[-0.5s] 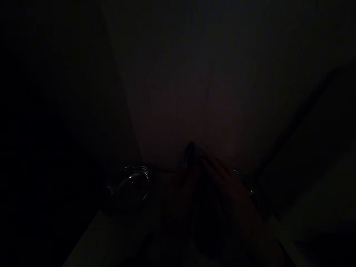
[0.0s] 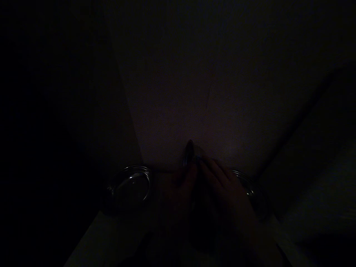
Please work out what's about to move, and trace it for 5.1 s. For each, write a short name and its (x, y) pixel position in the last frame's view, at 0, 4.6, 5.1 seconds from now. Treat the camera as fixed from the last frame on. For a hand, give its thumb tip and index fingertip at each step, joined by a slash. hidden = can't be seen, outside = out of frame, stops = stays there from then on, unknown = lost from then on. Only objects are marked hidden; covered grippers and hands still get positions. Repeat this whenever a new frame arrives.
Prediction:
dark cleaning cloth: (205, 209) (207, 206) (199, 200)
right hand: (205, 185)/(198, 163) (207, 184)/(199, 163) (200, 193)/(189, 172)

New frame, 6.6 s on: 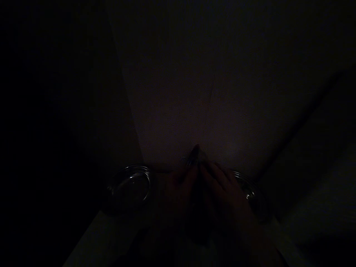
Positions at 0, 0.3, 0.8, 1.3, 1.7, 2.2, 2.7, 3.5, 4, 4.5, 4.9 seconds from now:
dark cleaning cloth: (202, 203) (209, 201) (200, 202) (197, 200) (200, 202) (203, 204) (206, 207) (206, 208) (201, 201) (204, 206) (213, 203)
left hand: (199, 166)/(201, 168) (203, 169)/(206, 170) (196, 165)/(199, 169) (195, 162)/(195, 167) stops
right hand: (206, 188)/(197, 165) (213, 175)/(206, 157) (207, 187)/(198, 167) (203, 191)/(195, 169) (202, 191)/(194, 168) (204, 191)/(195, 169) (202, 190)/(194, 167) (203, 190)/(195, 168) (197, 196)/(186, 178) (207, 188)/(201, 165) (220, 175)/(213, 156)

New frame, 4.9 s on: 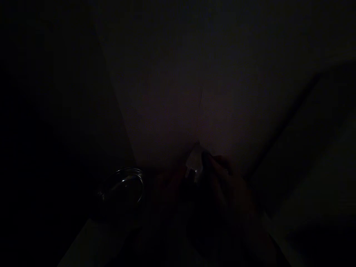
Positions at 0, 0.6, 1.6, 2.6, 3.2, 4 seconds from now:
dark cleaning cloth: (206, 203) (199, 201) (196, 203) (195, 200) (201, 202) (212, 195)
right hand: (212, 174)/(205, 156) (199, 186)/(191, 166) (195, 189)/(186, 170) (193, 190)/(186, 168) (193, 190)/(186, 168) (215, 174)/(213, 168)

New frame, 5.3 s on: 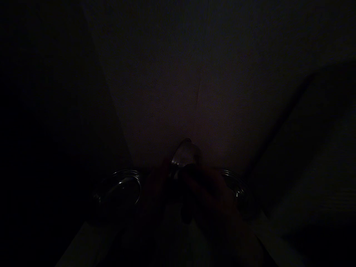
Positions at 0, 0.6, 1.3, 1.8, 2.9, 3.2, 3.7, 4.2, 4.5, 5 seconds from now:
small steel bowl: (185, 159) (188, 158) (196, 171) (196, 177) (193, 174) (191, 173) (191, 177) (192, 173) (192, 170) (193, 170)
dark cleaning cloth: (193, 191) (192, 194) (202, 194) (203, 197) (195, 197) (195, 195) (203, 197) (196, 199) stops
left hand: (169, 159)/(175, 166) (165, 159)/(172, 165) (185, 170)/(188, 183) (188, 170)/(187, 184) (185, 166)/(186, 179) (184, 165)/(185, 178) (184, 167)/(188, 172) unknown
right hand: (191, 191)/(182, 174) (188, 199)/(180, 184) (206, 176)/(199, 160) (206, 174)/(198, 161) (196, 181)/(188, 168) (195, 183)/(186, 171) (199, 177)/(193, 166) (189, 195)/(180, 179) (191, 188)/(182, 175) (192, 188)/(183, 175)

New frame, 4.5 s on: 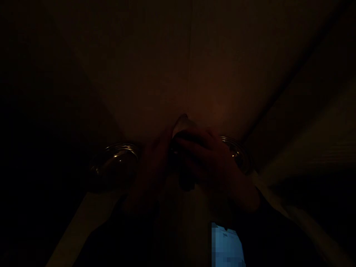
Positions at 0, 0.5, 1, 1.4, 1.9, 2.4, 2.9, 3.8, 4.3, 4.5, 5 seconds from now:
small steel bowl: (184, 135) (185, 134) (182, 140) (185, 136) (185, 141) (185, 144) (181, 143) (186, 140) (184, 140) stops
dark cleaning cloth: (189, 163) (187, 164) (190, 167) (188, 164) (195, 162) (199, 164) (196, 163) (199, 156) (197, 157) (191, 159) (193, 158)
left hand: (172, 125)/(180, 135) (175, 126)/(180, 135) (175, 128)/(181, 134) (177, 126)/(180, 134) (178, 128)/(184, 135) (180, 129)/(187, 134) (175, 128)/(181, 134) (179, 125)/(182, 133) (177, 126)/(182, 133) (176, 126)/(180, 134) (173, 126)/(180, 134)
right hand: (184, 153)/(173, 140) (185, 153)/(174, 141) (190, 147)/(179, 134) (186, 154)/(173, 143) (193, 151)/(180, 138) (198, 144)/(188, 133) (194, 147)/(184, 133) (199, 138)/(190, 128) (197, 139)/(187, 130) (189, 149)/(177, 138) (191, 150)/(179, 140)

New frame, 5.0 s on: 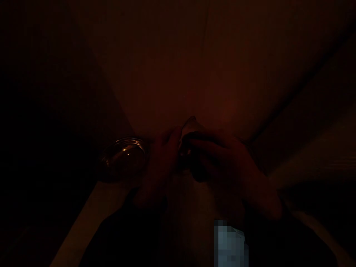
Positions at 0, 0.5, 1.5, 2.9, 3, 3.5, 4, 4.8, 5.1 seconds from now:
small steel bowl: (191, 138) (191, 141) (195, 150) (192, 150) (191, 150) (188, 148) (190, 147) (192, 148) (191, 150)
dark cleaning cloth: (200, 159) (202, 158) (208, 164) (209, 165) (207, 164) (204, 161) (206, 162) stops
left hand: (182, 126)/(188, 134) (182, 122)/(188, 135) (193, 130)/(195, 139) (189, 132)/(190, 142) (188, 131)/(189, 141) (185, 129)/(188, 139) (184, 128)/(187, 139) (185, 134)/(187, 137) (188, 133)/(191, 135)
right hand: (199, 151)/(187, 140) (201, 148)/(189, 137) (211, 136)/(205, 128) (208, 140)/(200, 132) (206, 143)/(197, 135) (204, 145)/(196, 137) (207, 141)/(199, 133) (212, 141)/(205, 135) (207, 143)/(198, 135)

